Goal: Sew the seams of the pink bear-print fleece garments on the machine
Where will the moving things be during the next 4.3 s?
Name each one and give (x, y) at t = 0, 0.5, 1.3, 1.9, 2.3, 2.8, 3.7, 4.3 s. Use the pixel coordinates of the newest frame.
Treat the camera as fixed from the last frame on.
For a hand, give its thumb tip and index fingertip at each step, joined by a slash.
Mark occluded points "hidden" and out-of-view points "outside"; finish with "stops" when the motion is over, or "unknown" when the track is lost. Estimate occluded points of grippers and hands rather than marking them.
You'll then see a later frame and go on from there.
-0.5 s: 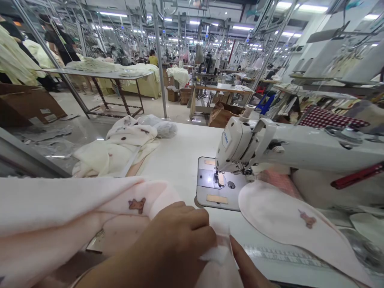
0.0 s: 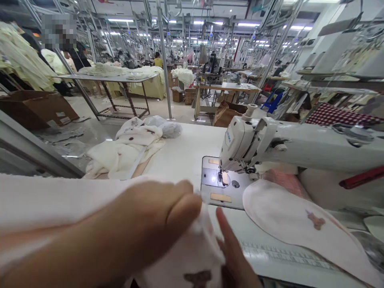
pink bear-print fleece garment: (114, 216) (139, 207) (145, 209) (145, 204) (150, 202) (147, 201) (150, 195) (157, 189)
left hand: (189, 203)/(190, 217) (204, 180)/(206, 184) (221, 226)/(224, 211) (214, 194)/(216, 193) (217, 194)/(221, 192) (217, 191)/(216, 191) (225, 203)/(225, 186) (213, 181)/(215, 183)
right hand: (209, 272)/(211, 223) (237, 232)/(222, 221) (236, 222)/(227, 223) (229, 224)/(228, 231) (231, 226)/(229, 232) (227, 193)/(222, 190) (237, 180)/(235, 181) (232, 194)/(224, 191)

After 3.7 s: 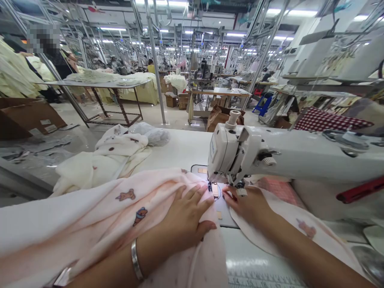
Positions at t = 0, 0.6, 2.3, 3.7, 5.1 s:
pink bear-print fleece garment: (123, 220) (133, 211) (130, 182) (127, 193) (135, 187)
left hand: (214, 222)/(214, 201) (200, 196)/(203, 198) (202, 159)/(204, 162) (201, 204)/(205, 196) (207, 201)/(205, 205)
right hand: (227, 192)/(226, 193) (221, 210)/(212, 207) (231, 196)/(222, 196) (211, 214)/(206, 210) (216, 212)/(209, 211)

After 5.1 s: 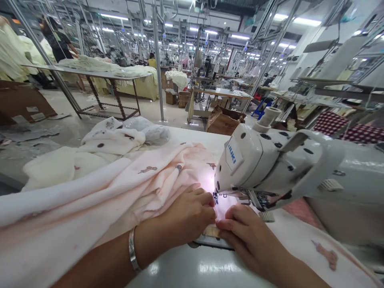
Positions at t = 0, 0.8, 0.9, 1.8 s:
pink bear-print fleece garment: (126, 196) (131, 191) (134, 190) (117, 229)
left hand: (215, 218)/(212, 222) (215, 202)/(211, 206) (216, 199)/(210, 202) (196, 276)/(191, 229)
right hand: (225, 233)/(216, 230) (236, 204)/(231, 207) (236, 204)/(231, 206) (232, 235)/(220, 227)

